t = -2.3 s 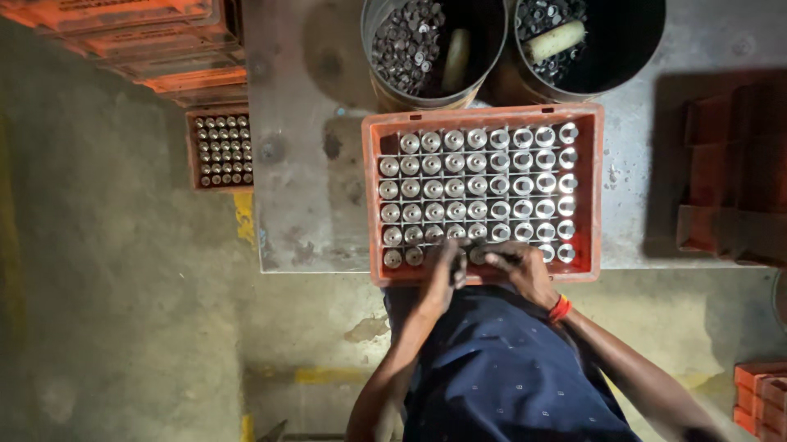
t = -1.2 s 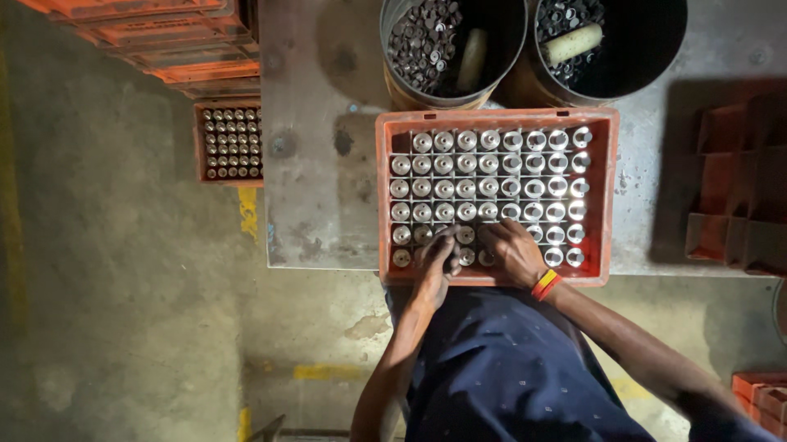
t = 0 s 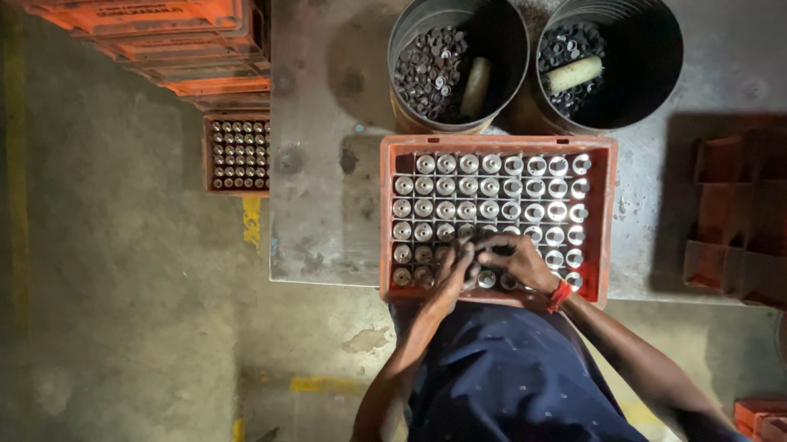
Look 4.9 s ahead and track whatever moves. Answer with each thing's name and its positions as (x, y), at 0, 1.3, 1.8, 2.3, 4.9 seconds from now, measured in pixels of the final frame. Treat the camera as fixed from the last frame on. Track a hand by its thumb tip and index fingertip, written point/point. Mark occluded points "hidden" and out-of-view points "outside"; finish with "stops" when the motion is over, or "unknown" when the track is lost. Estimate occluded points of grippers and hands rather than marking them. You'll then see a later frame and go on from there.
handful of small black caps: (469, 266) (468, 249) hidden hidden hidden
left hand: (470, 247)/(473, 245) (458, 226)/(469, 231) (415, 225)/(453, 209) (434, 205)/(464, 196) unknown
right hand: (480, 260)/(476, 248) (475, 244)/(470, 230) (494, 199)/(485, 183) (495, 180)/(488, 161) unknown

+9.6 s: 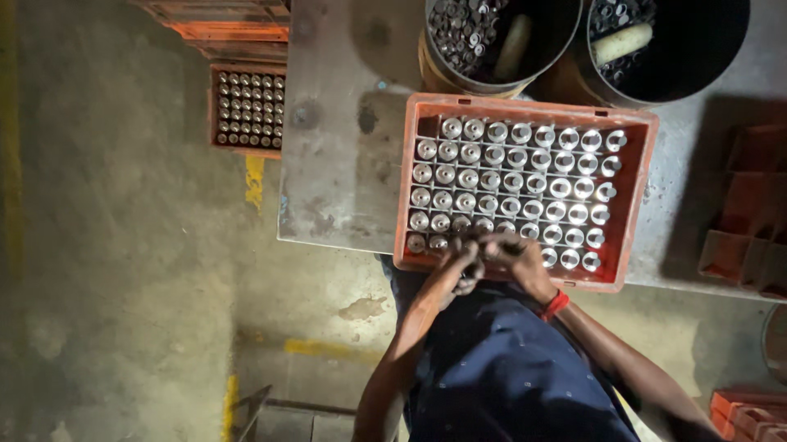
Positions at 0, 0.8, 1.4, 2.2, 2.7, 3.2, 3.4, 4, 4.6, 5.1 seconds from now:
handful of small black caps: (469, 268) (462, 265) (442, 267) (427, 263) (434, 252) (452, 250) (441, 233) hidden hidden hidden
left hand: (472, 246)/(483, 243) (469, 253)/(473, 245) (437, 244)/(450, 234) (420, 243)/(430, 231) (432, 240)/(433, 229) (454, 236)/(456, 227) (427, 220)/(441, 210) (404, 222)/(442, 201) (387, 227)/(425, 200) (383, 223)/(422, 194)
right hand: (490, 247)/(482, 237) (484, 258)/(480, 246) (484, 260)/(476, 239) (463, 257)/(452, 239) (470, 250)/(462, 222) (459, 246)/(455, 225) (478, 220)/(474, 196) (465, 227)/(464, 205) (487, 182)/(478, 167) (478, 192)/(461, 177)

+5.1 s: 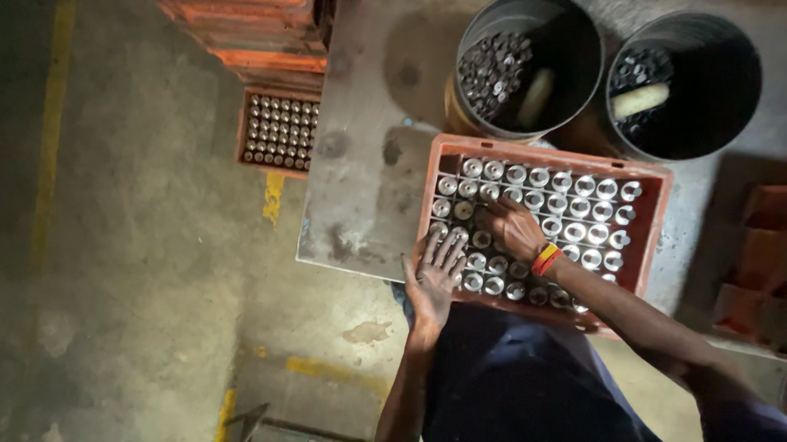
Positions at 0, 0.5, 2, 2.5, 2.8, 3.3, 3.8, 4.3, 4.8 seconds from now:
handful of small black caps: hidden hidden (484, 264) (454, 259) (461, 261) (453, 263) (462, 265) (448, 269) (463, 262)
left hand: (401, 253)/(441, 228) (402, 240)/(441, 218) (473, 236)/(494, 231) (446, 237)/(458, 236) (467, 243)/(471, 250) (447, 246)/(456, 247) (462, 251)/(459, 239) (440, 247)/(446, 250) (457, 250)/(458, 232)
right hand: (494, 229)/(479, 213) (593, 126)/(589, 113) (503, 241)/(504, 235) (496, 196)/(483, 184) (485, 236)/(480, 213) (505, 172)/(494, 164) (478, 241)/(470, 222) (479, 170)/(469, 157) (472, 244)/(468, 227)

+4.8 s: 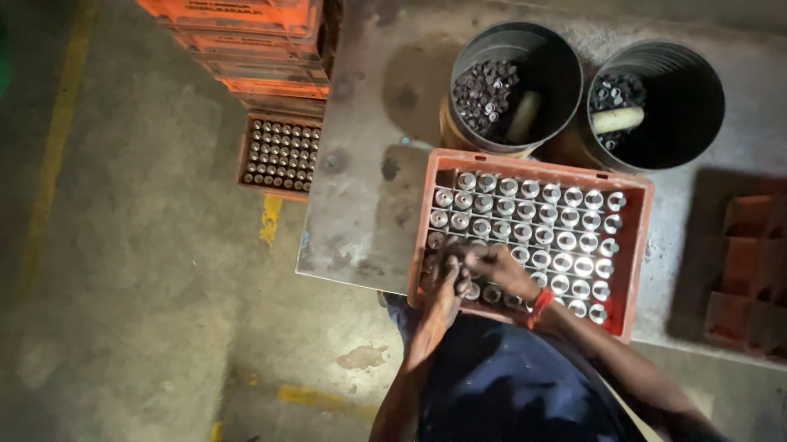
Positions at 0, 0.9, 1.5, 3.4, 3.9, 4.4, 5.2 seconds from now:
handful of small black caps: (459, 275) (454, 292) (443, 305) hidden hidden (421, 298) hidden
left hand: (453, 264)/(453, 246) (456, 281)/(455, 266) (432, 285)/(446, 281) unknown
right hand: (467, 257)/(463, 241) (463, 285)/(449, 282) (464, 233)/(456, 219) unknown

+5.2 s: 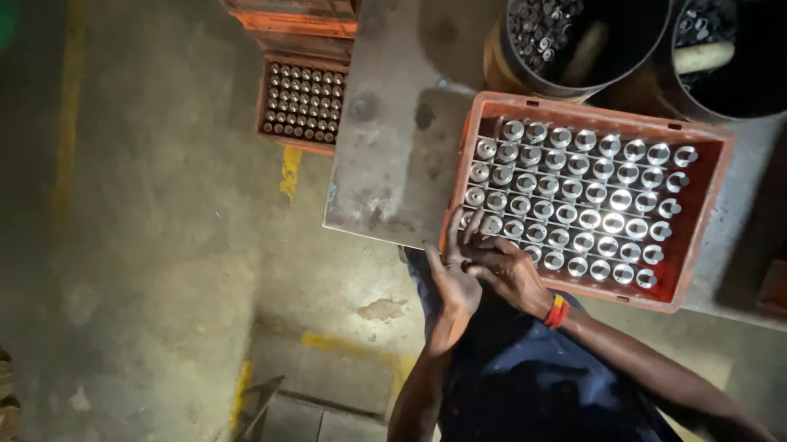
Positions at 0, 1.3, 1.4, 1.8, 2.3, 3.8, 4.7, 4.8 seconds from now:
handful of small black caps: hidden hidden hidden hidden (608, 161) (462, 241) (462, 229) (458, 235)
left hand: (420, 243)/(459, 209) (369, 235)/(401, 214) (374, 226)/(405, 207) (382, 226)/(412, 209) (475, 227)/(486, 215) (466, 233)/(466, 215) (468, 219)/(468, 206) (450, 214)/(459, 205)
right hand: (475, 276)/(468, 257) (664, 81)/(666, 79) (647, 88)/(639, 84) (643, 79)/(622, 77) (612, 136)/(593, 146) (478, 242)/(470, 221) (478, 226)/(471, 215) (487, 207)/(478, 190)

